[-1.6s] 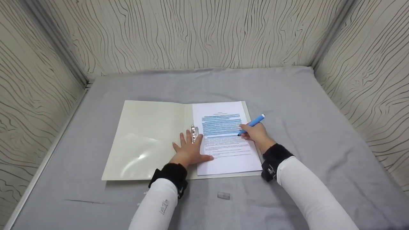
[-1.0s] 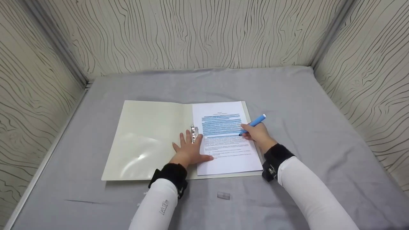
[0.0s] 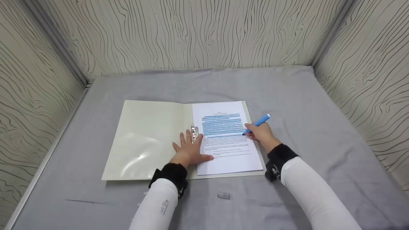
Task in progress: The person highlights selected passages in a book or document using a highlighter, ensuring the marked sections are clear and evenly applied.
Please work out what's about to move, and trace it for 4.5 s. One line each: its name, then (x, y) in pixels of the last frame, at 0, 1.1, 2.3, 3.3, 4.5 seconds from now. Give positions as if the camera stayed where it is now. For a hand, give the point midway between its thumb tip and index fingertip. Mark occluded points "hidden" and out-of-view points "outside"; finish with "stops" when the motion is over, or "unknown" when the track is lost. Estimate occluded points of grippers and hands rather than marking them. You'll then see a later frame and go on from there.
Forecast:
blue highlighter: (257, 124) (263, 123) (216, 127) (218, 127) (224, 127)
right hand: (253, 132) (255, 130) (212, 135) (214, 136) (219, 135)

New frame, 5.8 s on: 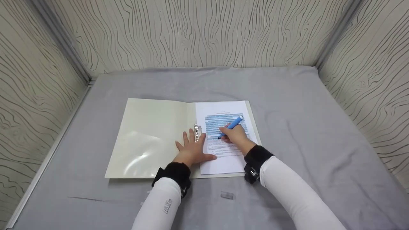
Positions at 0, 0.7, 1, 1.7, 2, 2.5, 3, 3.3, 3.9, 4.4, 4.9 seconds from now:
blue highlighter: (231, 127) (233, 127) (234, 126) (235, 126) (235, 126) (237, 127) (237, 126) (238, 126) (240, 126) stops
right hand: (227, 135) (229, 134) (229, 135) (231, 134) (231, 134) (232, 134) (234, 134) (234, 135) (236, 135) stops

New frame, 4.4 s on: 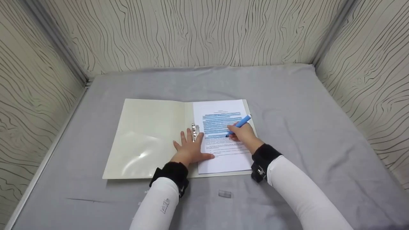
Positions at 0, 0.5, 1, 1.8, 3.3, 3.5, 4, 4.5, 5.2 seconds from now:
blue highlighter: (239, 125) (240, 125) (242, 125) (243, 125) (248, 125) (249, 125) (250, 125) stops
right hand: (235, 133) (236, 133) (238, 133) (239, 133) (243, 133) (244, 133) (246, 132) stops

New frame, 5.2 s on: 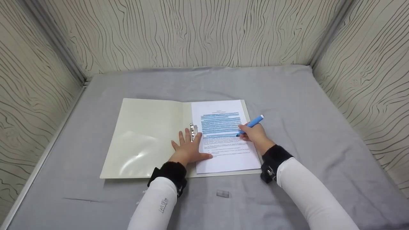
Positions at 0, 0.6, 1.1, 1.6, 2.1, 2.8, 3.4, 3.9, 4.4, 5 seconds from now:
blue highlighter: (251, 125) (252, 125) (254, 125) (256, 125) (257, 125) (259, 125) (227, 124) (217, 126) stops
right hand: (247, 132) (248, 132) (250, 132) (252, 132) (253, 132) (254, 132) (223, 131) (212, 135) stops

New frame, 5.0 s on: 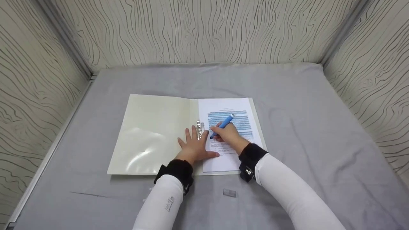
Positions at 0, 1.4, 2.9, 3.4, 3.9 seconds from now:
blue highlighter: (223, 125) (227, 125) (234, 125) stops
right hand: (218, 134) (222, 134) (229, 134) stops

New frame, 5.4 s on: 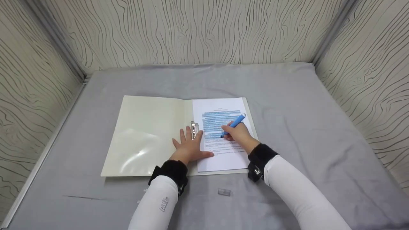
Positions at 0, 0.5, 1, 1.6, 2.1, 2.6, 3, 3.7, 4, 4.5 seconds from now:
blue highlighter: (234, 125) (235, 125) (236, 125) (237, 125) (240, 125) (241, 125) (243, 125) (246, 125) stops
right hand: (229, 133) (231, 133) (231, 133) (233, 134) (235, 133) (237, 133) (238, 133) (241, 133) stops

